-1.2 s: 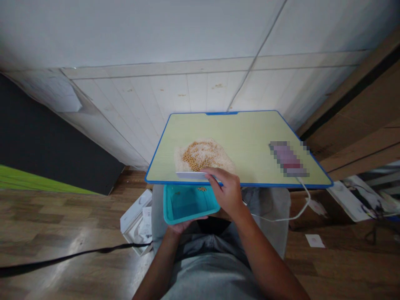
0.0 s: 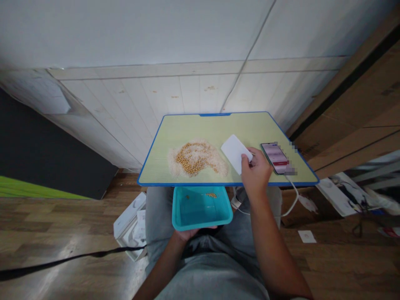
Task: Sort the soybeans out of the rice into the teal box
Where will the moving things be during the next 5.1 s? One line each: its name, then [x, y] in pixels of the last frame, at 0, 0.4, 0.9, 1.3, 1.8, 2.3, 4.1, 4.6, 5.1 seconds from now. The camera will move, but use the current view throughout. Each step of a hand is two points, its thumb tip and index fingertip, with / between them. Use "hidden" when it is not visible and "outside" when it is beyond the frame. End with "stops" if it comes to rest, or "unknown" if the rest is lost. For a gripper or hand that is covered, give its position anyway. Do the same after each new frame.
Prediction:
white scraper card: [237, 153] [233, 155] [232, 160] [233, 164] [237, 167] [239, 164] [225, 166] [226, 166] [223, 169]
left hand: [186, 196]/[202, 195] [188, 197]/[200, 196] [183, 200]/[198, 197] [181, 199]/[196, 197] [184, 200]/[196, 196] [184, 199]/[195, 197] [191, 204]/[201, 193] [182, 198]/[196, 196] [183, 195]/[196, 196]
right hand: [243, 155]/[243, 151] [237, 156]/[238, 147] [237, 163]/[235, 154] [240, 167]/[237, 157] [243, 170]/[244, 161] [246, 169]/[245, 158] [233, 167]/[223, 160] [235, 168]/[224, 161] [232, 169]/[220, 162]

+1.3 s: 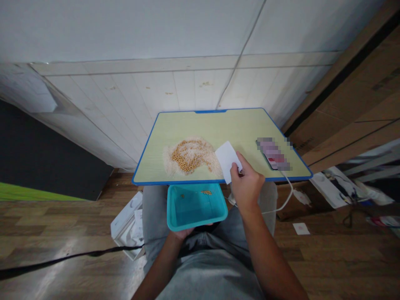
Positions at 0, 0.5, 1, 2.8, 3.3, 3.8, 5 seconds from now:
white scraper card: [229, 161] [232, 164] [234, 161] [220, 163] [221, 163] [218, 166] [218, 168]
left hand: [178, 198]/[192, 195] [181, 198]/[193, 194] [180, 197]/[192, 195] [187, 202]/[197, 191] [178, 197]/[192, 193] stops
right hand: [235, 164]/[233, 154] [239, 166]/[239, 158] [241, 165]/[241, 155] [228, 163]/[218, 157] [230, 164]/[219, 158] [227, 166]/[215, 159] [227, 169]/[216, 163]

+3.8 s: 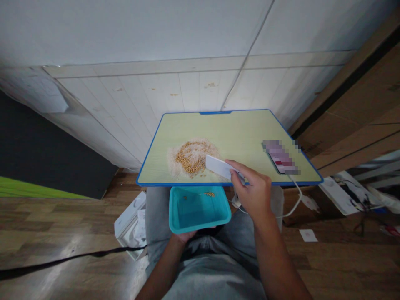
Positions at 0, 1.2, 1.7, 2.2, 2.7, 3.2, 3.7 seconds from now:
white scraper card: [224, 168] [224, 171] [217, 173] [217, 175] [225, 176] [231, 176] [235, 172]
right hand: [233, 169]/[221, 162] [233, 172]/[221, 166] [227, 174]/[214, 168] [229, 174]/[219, 170] [234, 177]/[227, 167] [240, 174]/[234, 166] [245, 172]/[241, 163]

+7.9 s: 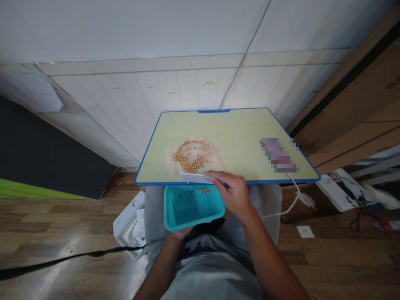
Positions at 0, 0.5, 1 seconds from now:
white scraper card: [199, 178] [201, 178] [210, 170]
right hand: [210, 177]/[198, 175] [212, 176]/[199, 174] [219, 171]/[210, 165]

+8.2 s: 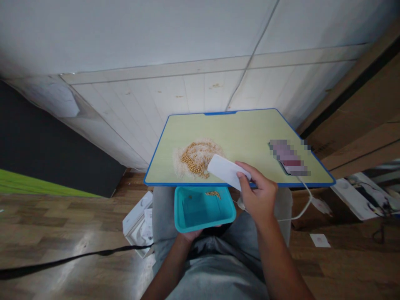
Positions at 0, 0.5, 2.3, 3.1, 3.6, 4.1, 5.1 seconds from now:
teal plastic box: [204, 208] [203, 208] hidden [200, 209] [191, 205] [185, 204] [197, 206]
white scraper card: [229, 172] [226, 173] [222, 176] [220, 176] [196, 175] [180, 177] [224, 180]
right hand: [237, 172]/[231, 164] [235, 172]/[228, 166] [231, 175]/[223, 170] [228, 175]/[219, 171] [205, 175]/[192, 171] [191, 177]/[176, 175] [234, 179]/[228, 171]

